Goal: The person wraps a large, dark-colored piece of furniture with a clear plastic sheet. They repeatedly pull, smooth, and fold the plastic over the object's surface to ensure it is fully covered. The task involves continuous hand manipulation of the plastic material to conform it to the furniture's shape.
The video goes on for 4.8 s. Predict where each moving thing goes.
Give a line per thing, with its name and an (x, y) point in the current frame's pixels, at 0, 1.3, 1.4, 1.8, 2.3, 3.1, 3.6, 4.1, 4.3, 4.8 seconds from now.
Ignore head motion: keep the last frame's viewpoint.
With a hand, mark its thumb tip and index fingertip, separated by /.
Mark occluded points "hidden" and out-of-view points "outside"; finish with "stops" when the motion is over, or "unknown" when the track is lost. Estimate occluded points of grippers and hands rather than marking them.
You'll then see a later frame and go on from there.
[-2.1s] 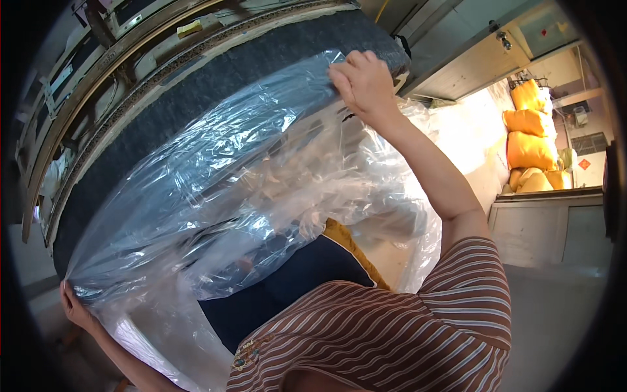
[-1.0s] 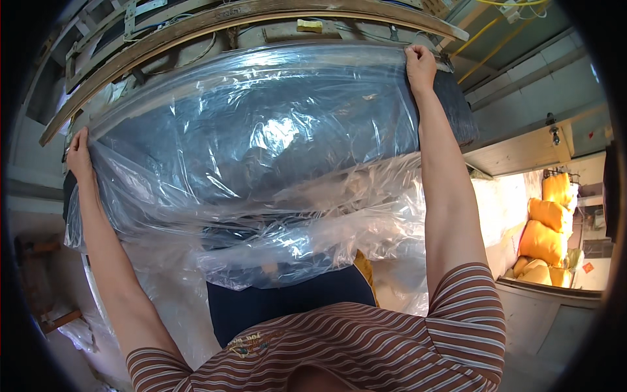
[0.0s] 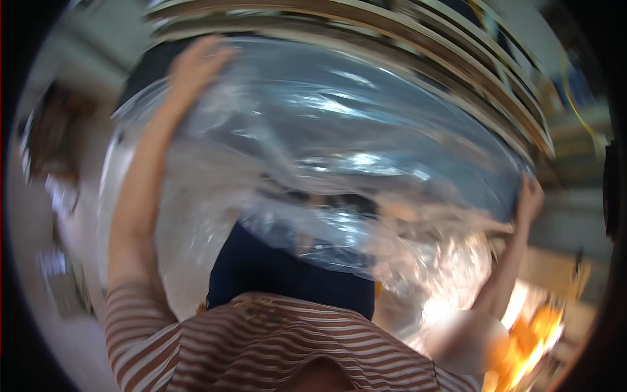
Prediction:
large clear plastic sheet: (343, 167) (249, 141) (252, 140) (312, 130) (331, 128) (273, 126) (237, 140) (341, 186) (361, 222) (381, 222)
left hand: (224, 52)/(220, 41) (131, 105)/(135, 104) (130, 103)/(135, 101) (185, 44)/(184, 44) (212, 17)/(203, 17) (161, 79)/(159, 74) (145, 155)/(149, 154) (305, 304)/(308, 299) (334, 310)/(338, 303) (330, 185)/(339, 156)
right hand: (525, 174)/(527, 177) (452, 113)/(458, 107) (454, 113)/(459, 110) (507, 144)/(509, 146) (512, 144)/(514, 147) (374, 223)/(371, 205) (416, 146)/(410, 126) (378, 221)/(394, 155) (325, 158)/(330, 116) (352, 212)/(345, 185)

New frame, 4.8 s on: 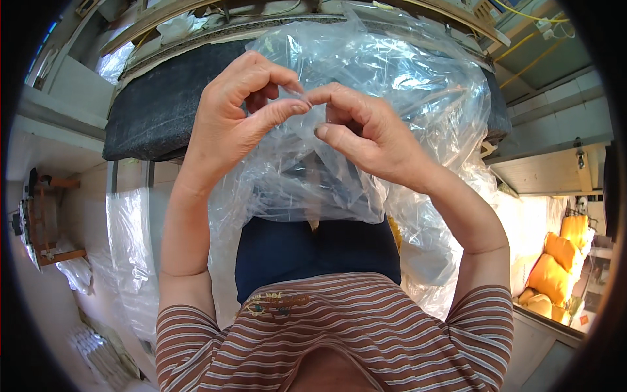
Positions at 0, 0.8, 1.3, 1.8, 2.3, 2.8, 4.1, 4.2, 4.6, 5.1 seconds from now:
large clear plastic sheet: (353, 127) (280, 154) (346, 206) (429, 143) (376, 144) (311, 142) (217, 139) (239, 140) (269, 135) (343, 137)
right hand: (327, 130)/(312, 112) (368, 133)/(371, 128) (467, 285)/(471, 280) (591, 118)/(592, 115) (480, 86)/(484, 76) (419, 41)/(410, 35) (378, 152)/(372, 137) (406, 140)/(401, 125) (476, 130)/(475, 118) unknown

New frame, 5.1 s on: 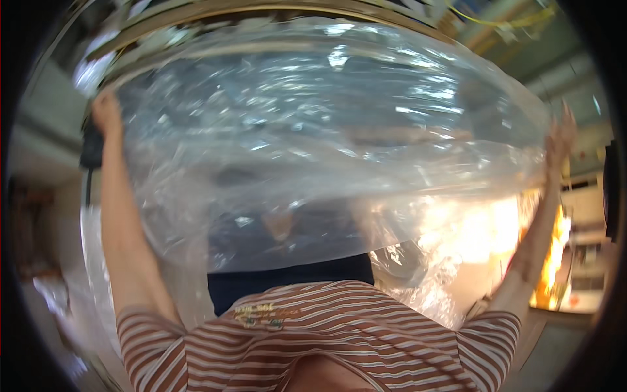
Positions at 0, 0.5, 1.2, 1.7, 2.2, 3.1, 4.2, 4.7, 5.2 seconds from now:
large clear plastic sheet: (318, 147) (322, 152) (329, 163) (266, 144) (274, 128) (314, 124) (391, 189) (363, 231) (339, 243)
left hand: (109, 91)/(107, 93) (92, 120)/(87, 121) (53, 187)/(54, 182) (96, 93)/(93, 96) (127, 63)/(125, 65) (82, 93)/(85, 94) (148, 91)/(144, 88) (87, 127)/(85, 134) (91, 111)/(87, 116)
right hand: (557, 116)/(564, 104) (444, 109)/(454, 109) (426, 93)/(428, 90) (467, 77)/(468, 76) (456, 78)/(457, 80) (442, 90)/(443, 94) (469, 252)/(469, 253) (477, 158)/(471, 162) (432, 286)/(446, 289)

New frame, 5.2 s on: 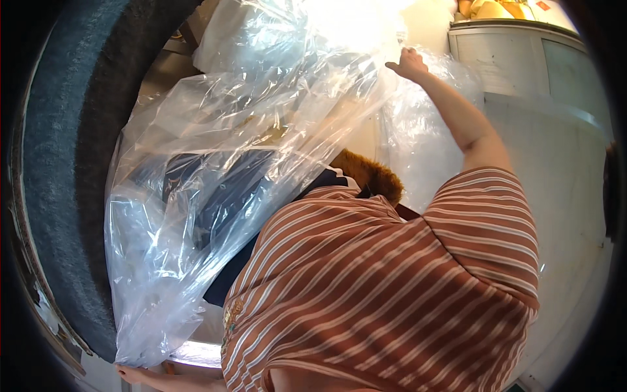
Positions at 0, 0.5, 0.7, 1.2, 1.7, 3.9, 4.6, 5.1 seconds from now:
large clear plastic sheet: (240, 176) (205, 127) (134, 113) (117, 217) (123, 231) (113, 170) (122, 182) (132, 184)
left hand: (114, 364)/(117, 363) (111, 351)/(114, 351) (128, 366)/(130, 362) (105, 357)/(105, 355) (90, 347)/(91, 343) (119, 360)/(118, 358) (135, 382)/(133, 381) outside/(164, 389)

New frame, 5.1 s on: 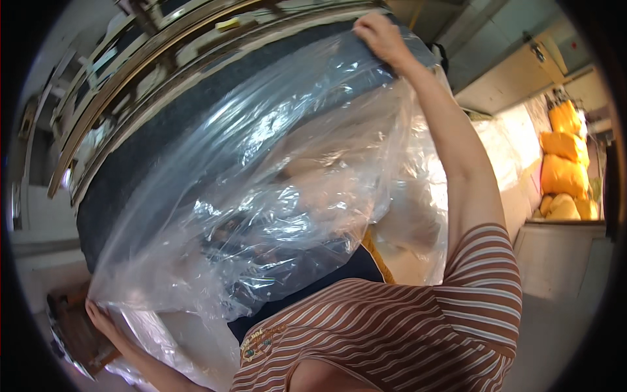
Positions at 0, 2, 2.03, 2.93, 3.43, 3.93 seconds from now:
large clear plastic sheet: (265, 186) (280, 154) (282, 158) (347, 151) (306, 143) (241, 190)
left hand: (85, 306)/(84, 301) (90, 148)/(86, 137) (146, 100)/(140, 89) (84, 222)/(86, 225) (92, 288)/(96, 290) (90, 236)/(94, 237)
right hand: (357, 22)/(358, 20) (352, 48)/(361, 53) (357, 51)/(365, 55) (503, 61)/(503, 60) (391, 41)/(401, 44) (396, 23)/(397, 17)

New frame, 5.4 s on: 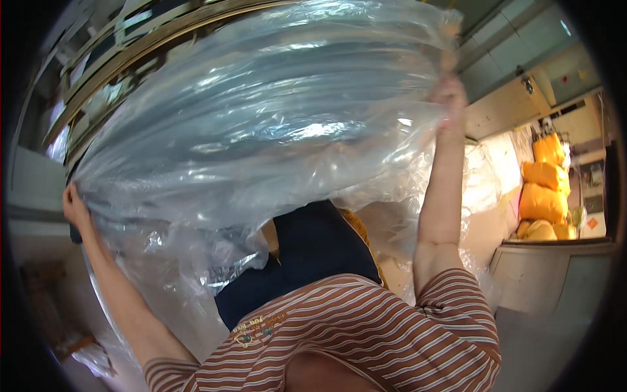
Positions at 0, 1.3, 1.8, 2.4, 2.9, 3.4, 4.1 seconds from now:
large clear plastic sheet: (274, 142) (286, 162) (253, 151) (254, 146) (255, 143) (249, 149) (318, 141)
left hand: (71, 185)/(72, 185) (74, 302)/(72, 298) (45, 248)/(45, 240) (77, 147)/(79, 149) (68, 159)/(71, 160) (28, 259)/(29, 254) (284, 73)/(286, 54)
right hand: (445, 82)/(447, 86) (341, 48)/(343, 43) (360, 3)/(358, 4) (365, 23)/(372, 24) (376, 18)/(382, 24) (319, 46)/(316, 51) (330, 82)/(329, 59)

